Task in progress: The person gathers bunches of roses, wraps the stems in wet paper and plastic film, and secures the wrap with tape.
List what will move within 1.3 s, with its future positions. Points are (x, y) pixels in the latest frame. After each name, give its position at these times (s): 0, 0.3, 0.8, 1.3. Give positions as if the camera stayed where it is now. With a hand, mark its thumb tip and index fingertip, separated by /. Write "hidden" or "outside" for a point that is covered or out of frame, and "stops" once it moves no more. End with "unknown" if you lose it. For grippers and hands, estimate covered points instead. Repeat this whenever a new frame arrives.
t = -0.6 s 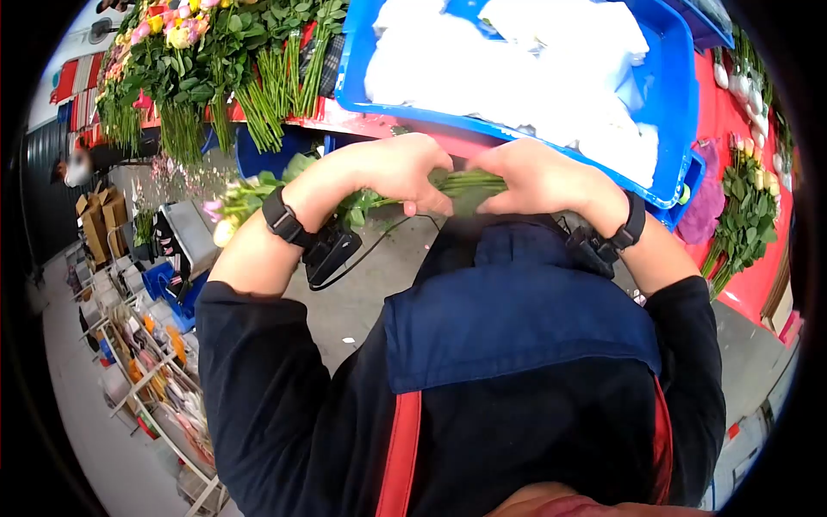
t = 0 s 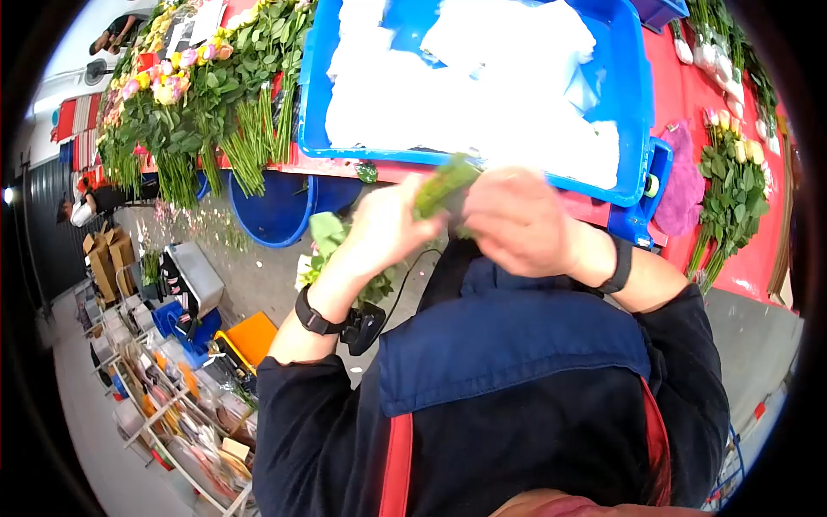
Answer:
bunch of roses: (375, 243) (353, 243) (406, 216) (450, 198)
white wet paper sheet: (592, 155) (592, 155) (588, 142) (583, 136)
left hand: (434, 214)/(421, 183) (381, 202)/(370, 199) (457, 192)/(447, 180) (511, 170)/(494, 169)
right hand: (484, 236)/(478, 219) (484, 223)/(456, 199) (567, 155)/(570, 155) (608, 118)/(595, 110)

